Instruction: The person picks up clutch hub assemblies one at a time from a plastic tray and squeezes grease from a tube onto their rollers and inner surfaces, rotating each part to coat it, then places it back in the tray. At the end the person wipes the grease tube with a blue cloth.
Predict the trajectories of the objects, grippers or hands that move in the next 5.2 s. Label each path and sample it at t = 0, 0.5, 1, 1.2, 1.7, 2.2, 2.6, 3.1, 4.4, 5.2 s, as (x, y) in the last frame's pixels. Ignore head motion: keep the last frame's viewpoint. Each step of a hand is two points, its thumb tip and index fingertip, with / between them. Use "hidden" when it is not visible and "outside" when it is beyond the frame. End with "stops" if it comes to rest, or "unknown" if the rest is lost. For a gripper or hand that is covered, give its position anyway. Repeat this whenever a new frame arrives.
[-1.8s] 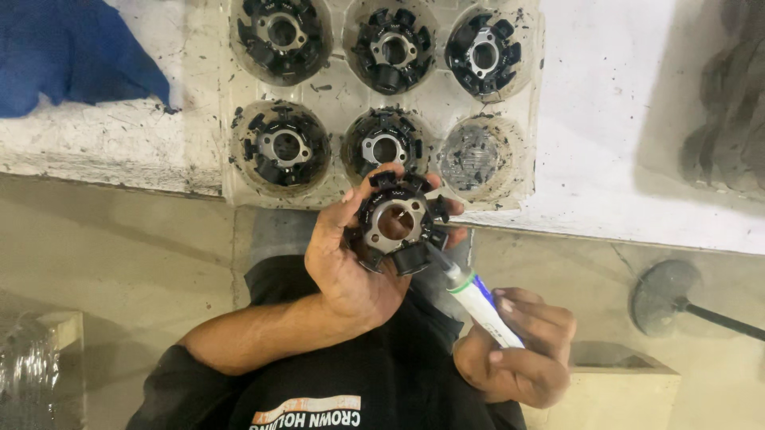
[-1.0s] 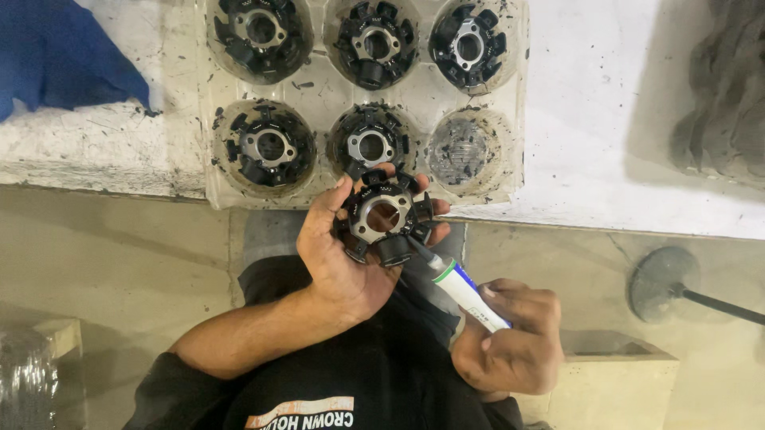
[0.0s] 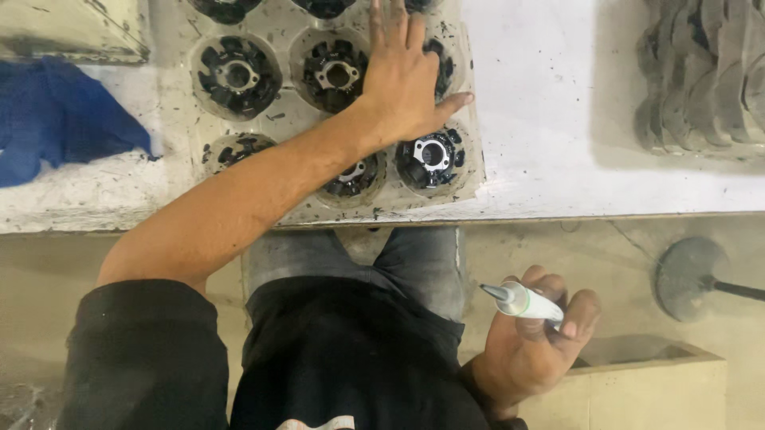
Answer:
white grease tube with nozzle: (526, 303) (511, 223) (439, 267) (456, 274) (464, 300) (458, 302) (459, 302) (480, 303) (464, 293) (485, 267)
black clutch hub with silver centre: (435, 67) (443, 234) (383, 207) (350, 214) (352, 228) (363, 226) (364, 222) (355, 223) (370, 218) (434, 64)
left hand: (460, 96)/(408, 73) (465, 272)/(437, 221) (347, 185)/(403, 151) (320, 184)/(380, 161) (361, 248)/(394, 213) (376, 244)/(404, 213) (371, 236)/(401, 207) (326, 212)/(369, 178) (325, 184)/(378, 173) (435, 37)/(450, 22)
right hand: (534, 308)/(555, 332) (525, 237)/(538, 235) (446, 276)/(480, 281) (463, 282)/(498, 297) (480, 294)/(496, 329) (479, 306)/(488, 341) (473, 306)/(486, 340) (496, 297)/(510, 339) (476, 299)/(496, 338) (487, 272)/(506, 310)

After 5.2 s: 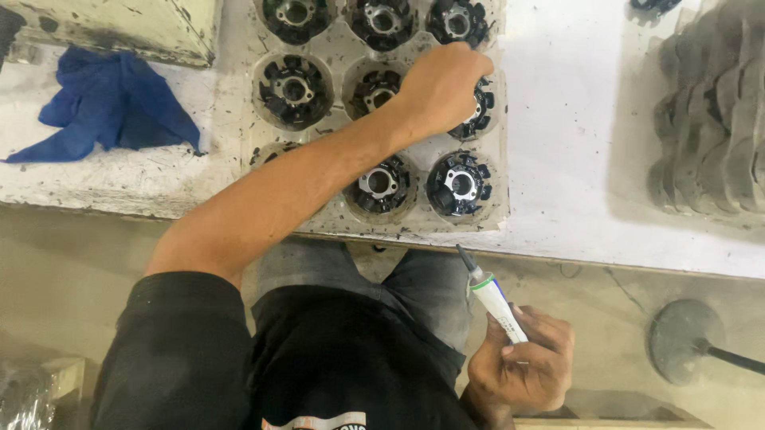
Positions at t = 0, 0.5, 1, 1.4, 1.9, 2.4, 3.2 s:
white grease tube with nozzle: (495, 302) (473, 290) (491, 287) (506, 294) (465, 308) (453, 314) (456, 317)
black clutch hub with silver centre: (295, 14) (301, 9) outside (341, 156) (368, 218) (354, 228) (363, 223)
left hand: (468, 82)/(484, 71) (329, 10)/(311, 6) outside (322, 200)/(324, 108) (376, 231)/(404, 191) (385, 251)/(412, 216) (372, 225)/(402, 205)
right hand: (497, 307)/(513, 347) (473, 293)/(496, 327) (497, 299)/(520, 322) (509, 305)/(533, 324) (474, 308)/(501, 340) (476, 315)/(480, 351) (472, 315)/(481, 356)

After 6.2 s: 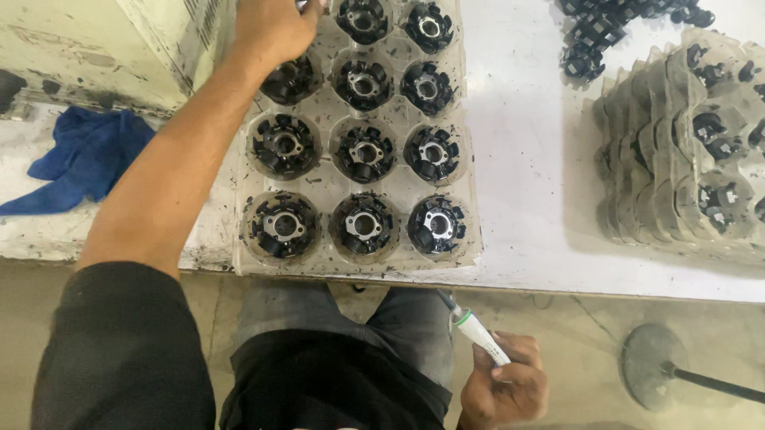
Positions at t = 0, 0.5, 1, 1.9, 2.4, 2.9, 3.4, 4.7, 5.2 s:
white grease tube with nozzle: (478, 334) (485, 325) (442, 366) (433, 368) (437, 365) (443, 363) (443, 355) (463, 358) (448, 361)
black clutch hub with silver centre: hidden (353, 258) (365, 286) (373, 294) (371, 288) (367, 286) (373, 285) hidden hidden
right hand: (481, 341)/(503, 368) (483, 337)/(512, 349) (453, 365)/(473, 393) (445, 375)/(459, 404) (452, 371)/(464, 402) (459, 362)/(470, 399) (454, 354)/(465, 394) (463, 356)/(492, 392) (454, 367)/(476, 395)

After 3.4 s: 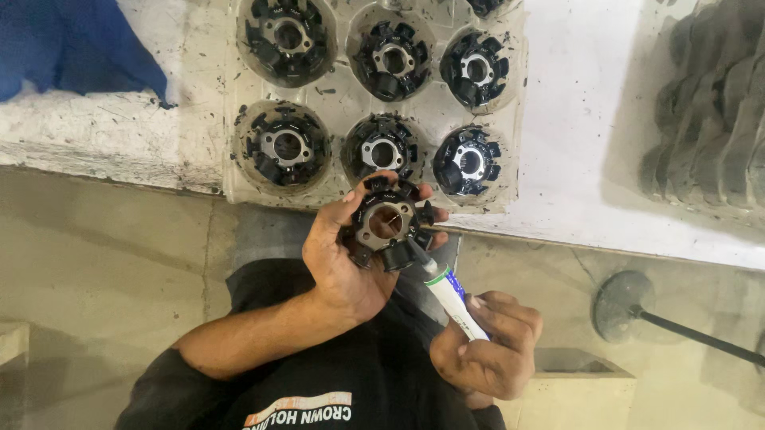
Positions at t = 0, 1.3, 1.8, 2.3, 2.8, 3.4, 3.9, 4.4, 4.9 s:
white grease tube with nozzle: (452, 300) (472, 305) (454, 304) (445, 293) (479, 292) (457, 298) (445, 293) stops
black clutch hub with silver centre: outside outside outside outside (447, 47) (405, 204) (401, 222) (403, 218) (402, 211)
right hand: (464, 300)/(471, 341) (472, 302)/(498, 341) (459, 310)/(479, 340) (446, 296)/(470, 329) (478, 301)/(504, 326) (464, 302)/(486, 330) (461, 293)/(486, 327) (460, 298)/(465, 332) (462, 290)/(470, 330)

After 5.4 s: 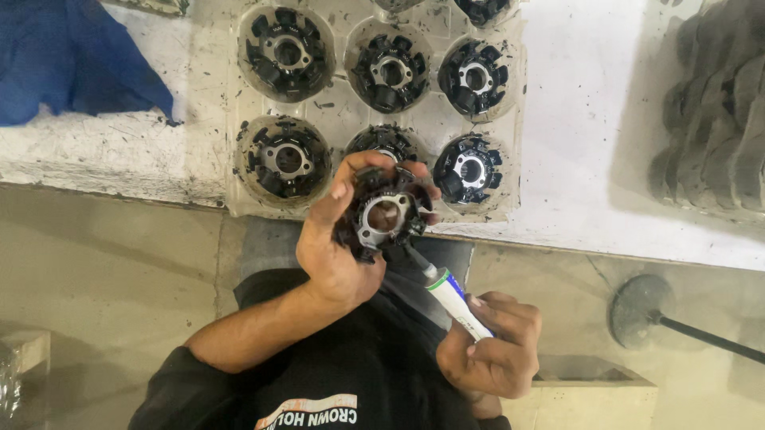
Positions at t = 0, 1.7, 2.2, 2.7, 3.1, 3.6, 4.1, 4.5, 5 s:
white grease tube with nozzle: (453, 300) (466, 299) (468, 306) (494, 300) (480, 291) (450, 307) (449, 314) (451, 316) (455, 318)
black clutch hub with silver centre: (384, 216) hidden outside stops
black clutch hub with silver centre: hidden hidden hidden outside (388, 197) (387, 250) (395, 246) (400, 237) (399, 228)
right hand: (469, 305)/(481, 345) (465, 298)/(495, 335) (468, 308)/(492, 338) (493, 307)/(520, 334) (477, 296)/(509, 319) (464, 307)/(489, 337) (467, 319)/(472, 350) (464, 318)/(474, 353) (471, 314)/(480, 355)

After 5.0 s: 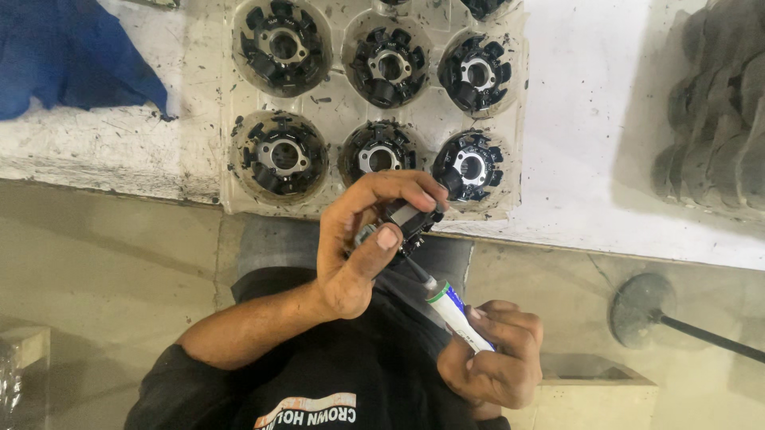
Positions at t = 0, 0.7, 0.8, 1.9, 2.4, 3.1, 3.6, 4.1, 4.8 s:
white grease tube with nozzle: (455, 315) (464, 305) (464, 305) (484, 304) (475, 309) (520, 309) (476, 281) (459, 309) (455, 310)
black clutch hub with silver centre: (482, 4) (482, 4) (482, 4) (482, 4) (482, 4) (523, 51) (483, 266) (418, 240) (422, 240)
left hand: (389, 229)/(418, 207) (357, 190)/(407, 179) (357, 190)/(407, 180) unknown
right hand: (471, 312)/(480, 353) (476, 302)/(484, 347) (476, 303)/(484, 347) (483, 320)/(508, 340) (476, 310)/(498, 341) (526, 319)/(538, 339) (484, 293)/(503, 305) (465, 304)/(485, 341) (473, 310)/(477, 347)

